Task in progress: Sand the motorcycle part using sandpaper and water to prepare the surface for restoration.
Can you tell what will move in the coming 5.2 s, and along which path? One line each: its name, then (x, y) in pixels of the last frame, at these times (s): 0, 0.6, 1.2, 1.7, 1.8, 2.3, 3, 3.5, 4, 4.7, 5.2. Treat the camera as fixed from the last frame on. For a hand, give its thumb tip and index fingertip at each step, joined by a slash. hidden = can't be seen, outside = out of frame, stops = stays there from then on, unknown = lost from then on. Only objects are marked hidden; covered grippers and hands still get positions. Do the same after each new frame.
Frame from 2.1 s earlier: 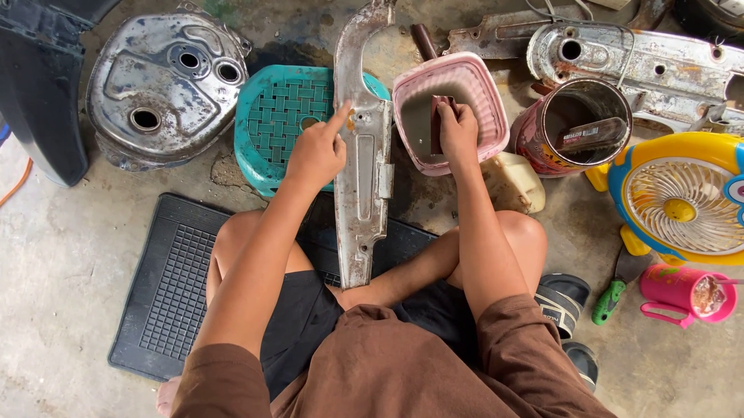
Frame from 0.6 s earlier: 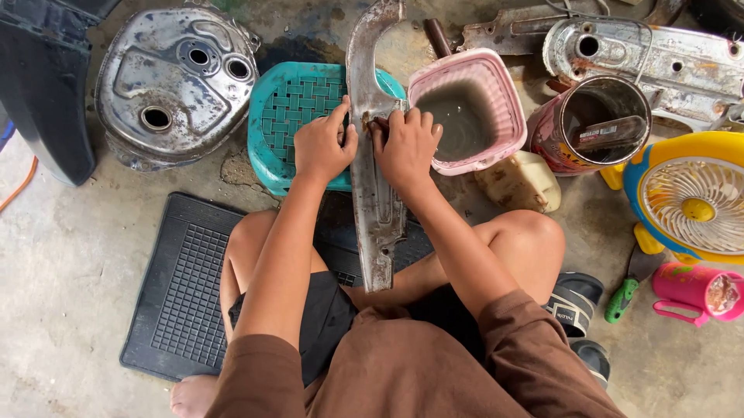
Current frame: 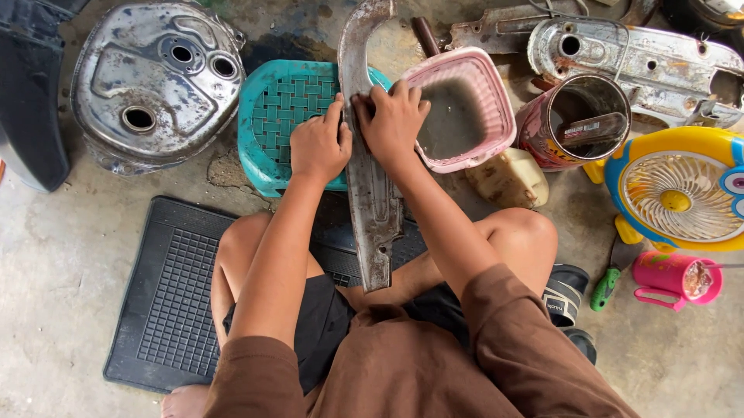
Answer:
dark red sandpaper piece: (363, 110) (364, 118) (367, 127) (370, 115) (368, 135) (381, 120) (378, 125) (381, 120) (372, 112) (369, 119) (373, 128)
right hand: (356, 102)/(377, 107) (357, 110)/(380, 116) (362, 118)/(379, 132) (367, 113)/(383, 116) (364, 133)/(378, 136) (378, 99)/(391, 104) (374, 110)/(390, 114) (375, 107)/(391, 110) (367, 105)/(382, 111) (364, 113)/(380, 116) (368, 122)/(383, 124)

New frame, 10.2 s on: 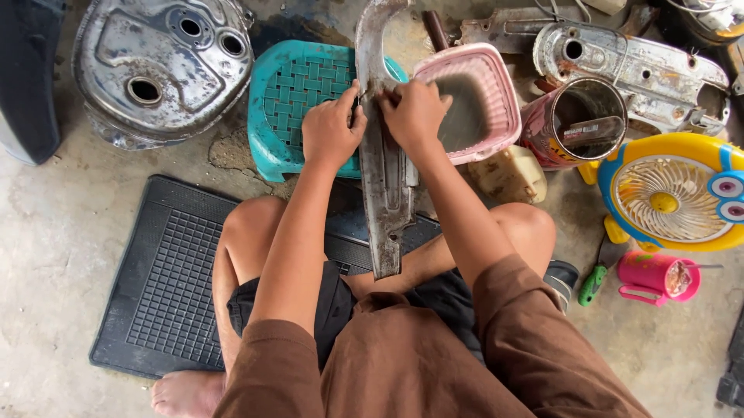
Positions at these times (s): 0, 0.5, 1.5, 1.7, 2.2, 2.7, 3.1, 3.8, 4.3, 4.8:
dark red sandpaper piece: (387, 103) (373, 110) (376, 93) (377, 92) (376, 124) (377, 113) (374, 133) (376, 143) (376, 86) (383, 108)
right hand: (381, 99)/(396, 110) (372, 106)/(385, 113) (372, 88)/(386, 96) (372, 88)/(386, 95) (369, 122)/(387, 131) (369, 100)/(387, 117) (365, 123)/(384, 135) (369, 134)/(388, 150) (369, 80)/(384, 90) (377, 103)/(393, 112)

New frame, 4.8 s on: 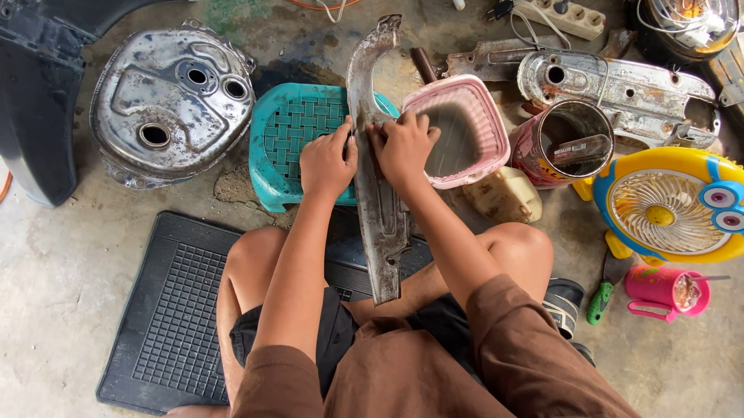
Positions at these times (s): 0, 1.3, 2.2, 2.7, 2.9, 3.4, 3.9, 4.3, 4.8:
dark red sandpaper piece: (377, 136) (388, 151) (377, 141) (384, 134) (384, 151) (379, 145) (381, 150) (382, 135) (371, 134)

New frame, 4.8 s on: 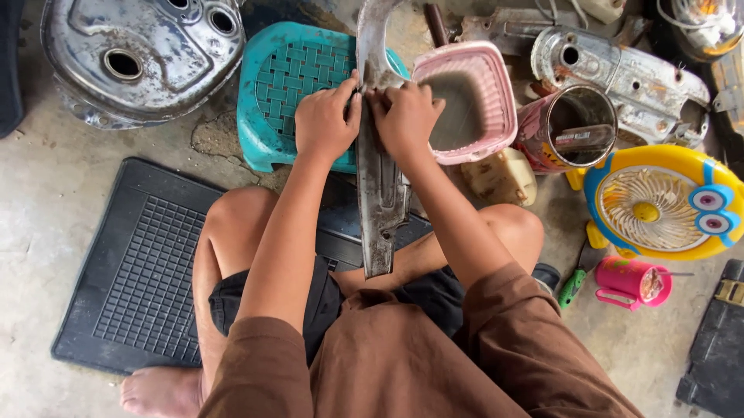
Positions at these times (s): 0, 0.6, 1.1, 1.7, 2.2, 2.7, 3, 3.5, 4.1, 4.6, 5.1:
dark red sandpaper piece: (378, 102) (378, 152) (376, 150) (366, 184) (373, 118) (372, 119) (367, 192) (371, 182) (375, 178) (373, 162) (376, 135)
left hand: (358, 94)/(357, 74) (357, 95)/(357, 82) (349, 96)/(346, 108) (346, 95)/(345, 100) (343, 93)/(341, 72) (347, 97)/(343, 77) (346, 96)/(343, 76) (347, 97)/(347, 83) stops
right hand: (374, 93)/(386, 109) (373, 140)/(394, 159) (369, 140)/(392, 149) (367, 209)/(374, 175) (356, 156)/(370, 120) (336, 167)/(363, 118) (348, 234)/(369, 185) (347, 228)/(371, 177) (347, 228)/(367, 175) (344, 211)/(362, 161) (345, 184)/(363, 139)

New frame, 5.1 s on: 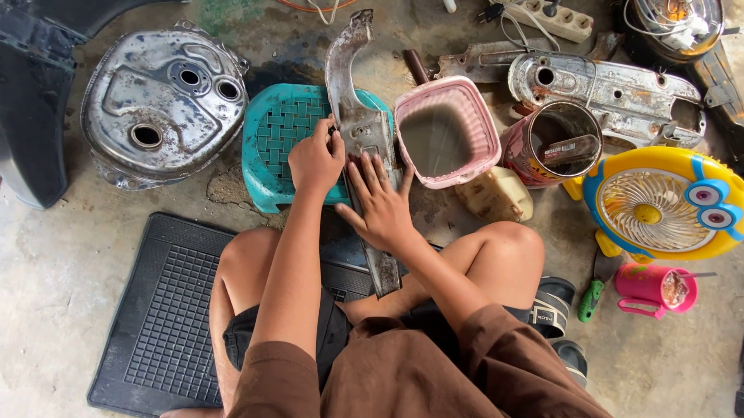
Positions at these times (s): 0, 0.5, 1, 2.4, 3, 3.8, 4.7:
dark red sandpaper piece: (360, 163) (360, 162) (362, 190) (360, 158) (359, 158) (359, 158) (361, 195)
right hand: (336, 210)/(349, 167) (336, 210)/(349, 167) (342, 236)/(355, 191) (335, 206)/(350, 164) (335, 206)/(349, 164) (336, 206)/(349, 165) (347, 237)/(357, 193)

